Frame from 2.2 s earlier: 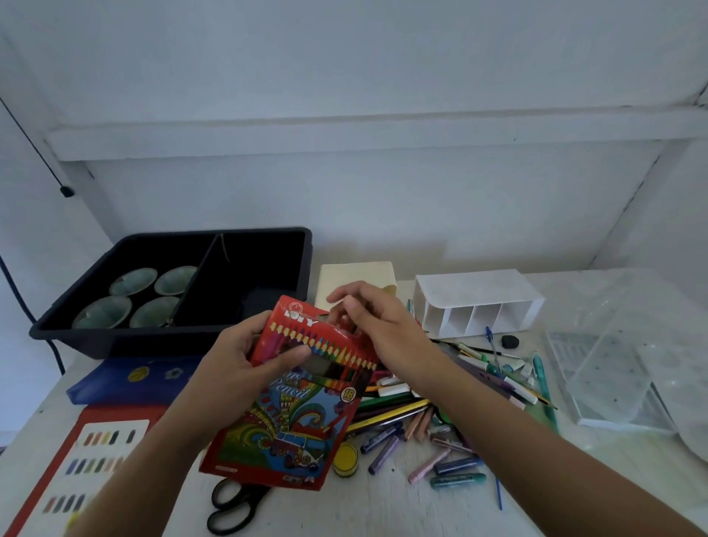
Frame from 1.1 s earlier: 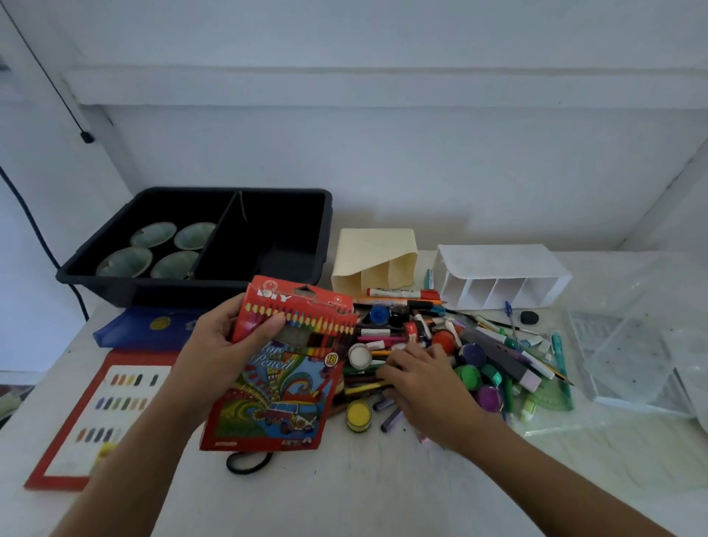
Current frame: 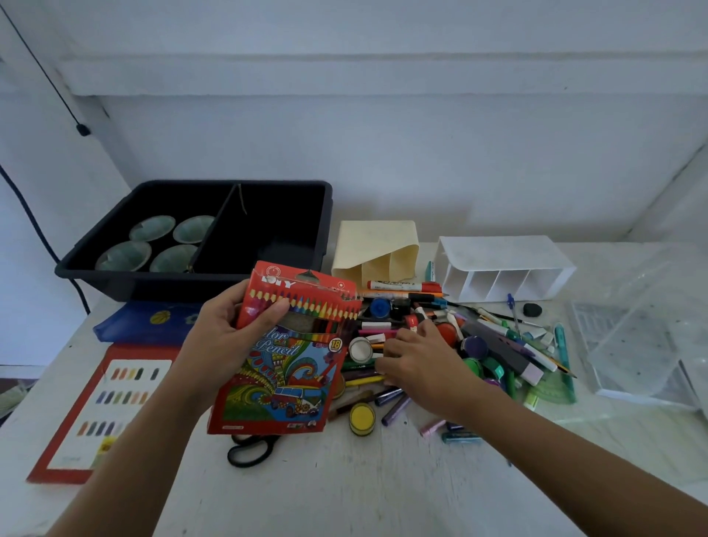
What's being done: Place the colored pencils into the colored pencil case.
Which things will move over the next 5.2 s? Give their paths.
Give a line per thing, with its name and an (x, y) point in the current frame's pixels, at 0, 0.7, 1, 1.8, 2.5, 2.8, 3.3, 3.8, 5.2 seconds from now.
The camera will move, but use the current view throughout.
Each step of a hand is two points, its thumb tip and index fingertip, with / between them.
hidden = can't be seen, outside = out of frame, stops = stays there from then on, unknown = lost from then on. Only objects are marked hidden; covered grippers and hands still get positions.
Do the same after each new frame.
red colored pencil box: (287, 352) (284, 347) (290, 339) (313, 355) (311, 351) (300, 360) (276, 359) (273, 353) (295, 349)
yellow colored pencil: (367, 380) (403, 308) (365, 262) (373, 255) (343, 315) hidden hidden hidden hidden
reddish-brown colored pencil: hidden (394, 368) (394, 368) (394, 368) (394, 368) (394, 368) (368, 370) (382, 315) (346, 239)
left hand: (283, 301)/(281, 286) (272, 292)/(275, 285) (293, 294)/(295, 277) (322, 318)/(311, 286) (313, 293)/(312, 287) (302, 305)/(303, 297) (269, 303)/(270, 294) (265, 295)/(266, 287) (304, 291)/(304, 284)
right hand: (386, 385)/(377, 368) (405, 302)/(399, 305) (383, 261)/(371, 261) (382, 241)/(389, 223) (358, 269)/(366, 272) (379, 291)/(372, 302) (390, 388)/(388, 366) (395, 329)/(393, 330) (356, 237)/(363, 219)

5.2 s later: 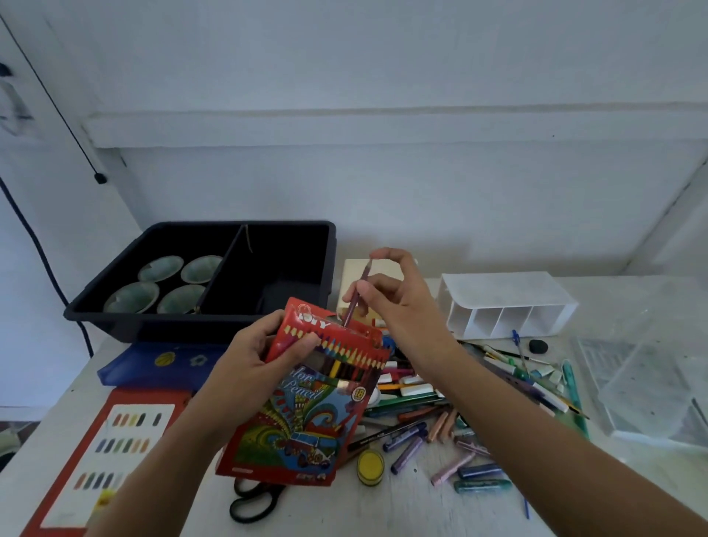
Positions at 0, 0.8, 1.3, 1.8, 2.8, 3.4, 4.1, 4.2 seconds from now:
red colored pencil box: (304, 395) (301, 388) (294, 397) (271, 381) (299, 396) (325, 407) (304, 397) (304, 392)
dark brown colored pencil: (389, 432) (389, 432) (374, 435) (340, 302) (346, 295) (352, 319) hidden hidden
left hand: (312, 336)/(312, 327) (304, 333)/(303, 325) (290, 341)/(290, 331) (276, 326)/(276, 321) (310, 339)/(300, 323) (336, 393)/(328, 368) (313, 387)/(306, 365) (315, 376)/(304, 358)
right hand: (362, 280)/(368, 262) (414, 339)/(407, 348) (398, 446)/(387, 427) (365, 305)/(356, 307) (355, 280)/(356, 264) (347, 300)/(358, 292) (342, 307)/(340, 322) (376, 299)/(373, 307)

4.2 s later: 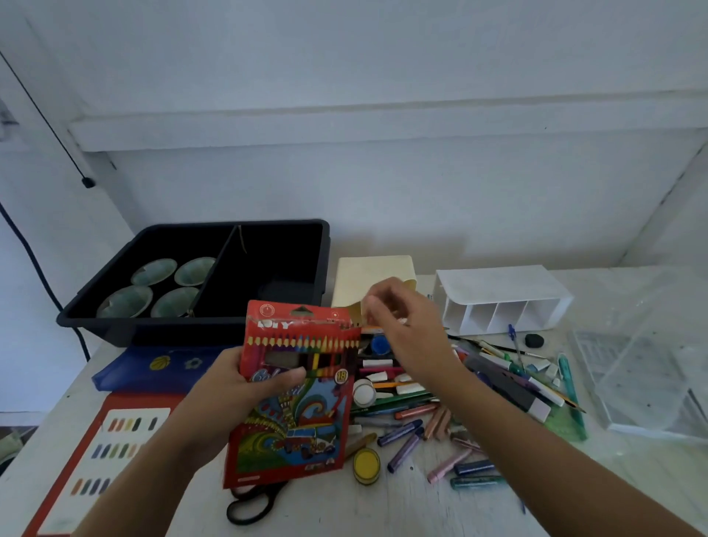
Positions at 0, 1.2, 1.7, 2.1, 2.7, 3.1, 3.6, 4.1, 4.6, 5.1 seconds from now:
red colored pencil box: (297, 394) (271, 393) (281, 381) (291, 387) (295, 384) (292, 384) (284, 388) (285, 389) (277, 383) (297, 383)
dark green colored pencil: (393, 409) (365, 368) (345, 304) (344, 295) (342, 280) hidden hidden hidden hidden hidden
green colored pencil: (398, 400) (398, 400) (398, 400) (398, 400) (398, 400) (398, 400) (398, 400) (384, 405) (392, 344) (355, 303)
left hand: (306, 378)/(296, 359) (282, 368)/(268, 344) (299, 372)/(288, 341) (314, 364)/(306, 339) (319, 364)/(309, 339) (317, 363)/(303, 338) (302, 369)/(290, 348) (300, 373)/(290, 350) (293, 368)/(282, 347) (320, 373)/(313, 344)
right hand: (367, 298)/(365, 307) (396, 354)/(391, 352) (366, 302)/(365, 307) (328, 310)/(325, 302) (336, 279)/(353, 263) (330, 284)/(321, 310) (380, 374)/(383, 379) (413, 400)/(391, 380) (429, 344)/(424, 341) (361, 318)/(351, 299)

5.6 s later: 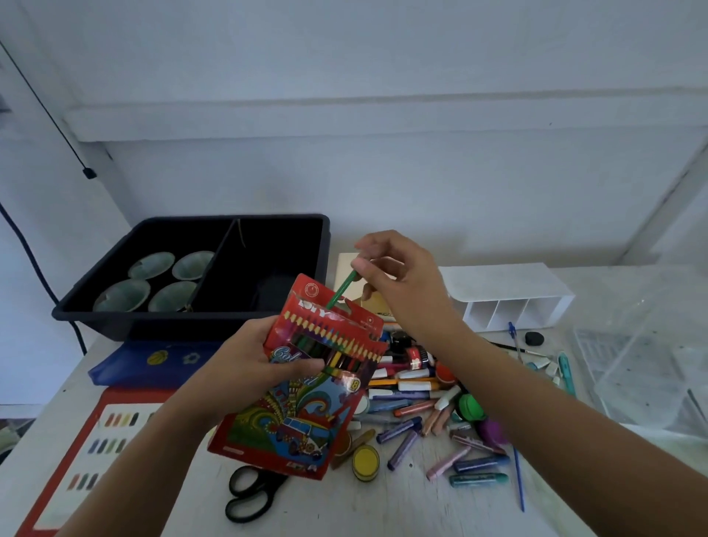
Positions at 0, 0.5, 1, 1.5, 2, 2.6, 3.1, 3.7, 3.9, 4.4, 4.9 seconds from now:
red colored pencil box: (301, 380) (288, 376) (254, 376) (260, 374) (285, 370) (288, 385) (306, 387) (292, 362) (282, 353) (259, 364) (260, 362)
orange colored pencil: (392, 382) (392, 382) (370, 382) (369, 349) (351, 286) (337, 279) (346, 268) hidden hidden hidden hidden
pink colored pencil: hidden hidden hidden hidden (381, 367) (381, 367) (381, 367) (381, 367) (381, 367) (368, 368) (366, 364)
left hand: (323, 363)/(316, 338) (311, 360)/(300, 335) (275, 360)/(266, 340) (279, 360)/(268, 337) (309, 360)/(300, 336) (314, 373)/(310, 343) (332, 373)/(327, 342) (321, 344)/(310, 320) (304, 338)/(294, 317) (277, 350)/(267, 330) (276, 350)/(268, 330)
right hand: (357, 259)/(359, 250) (314, 281)/(314, 302) (376, 385)/(380, 380) (384, 359)/(385, 353) (350, 283)/(340, 285) (310, 304)/(315, 246) (349, 254)/(373, 234) (315, 268)/(317, 287) (371, 258)/(364, 267) (364, 368)/(363, 353) (365, 360)/(367, 359)

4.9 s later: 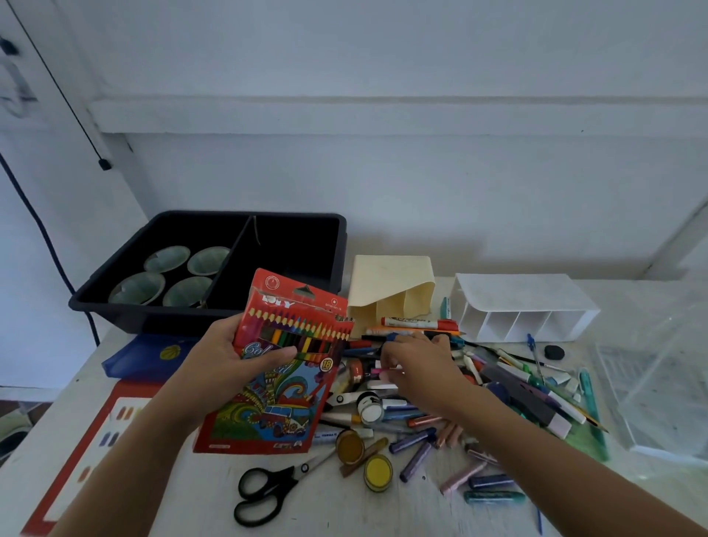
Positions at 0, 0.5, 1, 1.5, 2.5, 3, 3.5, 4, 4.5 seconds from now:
red colored pencil box: (275, 364) (293, 365) (314, 383) (317, 381) (275, 367) (233, 369) (211, 363) (197, 356) (257, 369)
pink colored pencil: (382, 371) (355, 286) (377, 263) (369, 278) hidden hidden hidden hidden hidden
blue colored pencil: (361, 351) (361, 351) (361, 351) (361, 351) (361, 351) (361, 351) (305, 365) (302, 316) (333, 273)
left hand: (293, 353)/(285, 332) (318, 355)/(307, 330) (340, 366)/(335, 340) (342, 368)/(336, 338) (294, 350)/(286, 328) (248, 351)/(239, 334) (224, 344)/(216, 329) (210, 336)/(203, 323) (278, 353)/(270, 334)
right hand: (380, 366)/(381, 365) (361, 283)/(344, 283) (330, 306)/(323, 302) (338, 284)/(362, 253) (343, 251)/(317, 272) (354, 337)/(354, 342) (319, 359)/(323, 347) (317, 325)/(317, 328) (349, 259)/(346, 256)

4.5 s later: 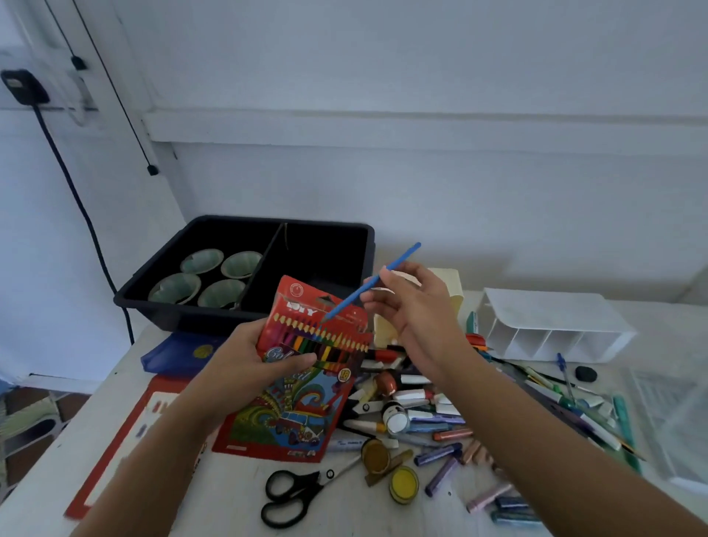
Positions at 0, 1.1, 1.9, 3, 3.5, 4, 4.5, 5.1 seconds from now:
red colored pencil box: (293, 372) (323, 385) (338, 398) (348, 393) (368, 398) (368, 381) (384, 386) (379, 381)
blue colored pencil: (371, 282) (398, 319) (409, 270) (390, 303) (370, 305) hidden hidden hidden
left hand: (315, 358)/(305, 339) (352, 372)/(341, 345) (359, 336)/(365, 345) (357, 329)/(361, 341) (366, 355)/(367, 355) (337, 331)/(350, 333) (367, 353)/(366, 344) (372, 358)/(370, 345)
right hand: (386, 269)/(383, 266) (389, 313)/(372, 302) (369, 310)/(354, 304) (375, 285)/(371, 291) (345, 303)/(356, 305) (381, 348)/(398, 307) (380, 340)/(392, 322) (420, 320)/(406, 330)

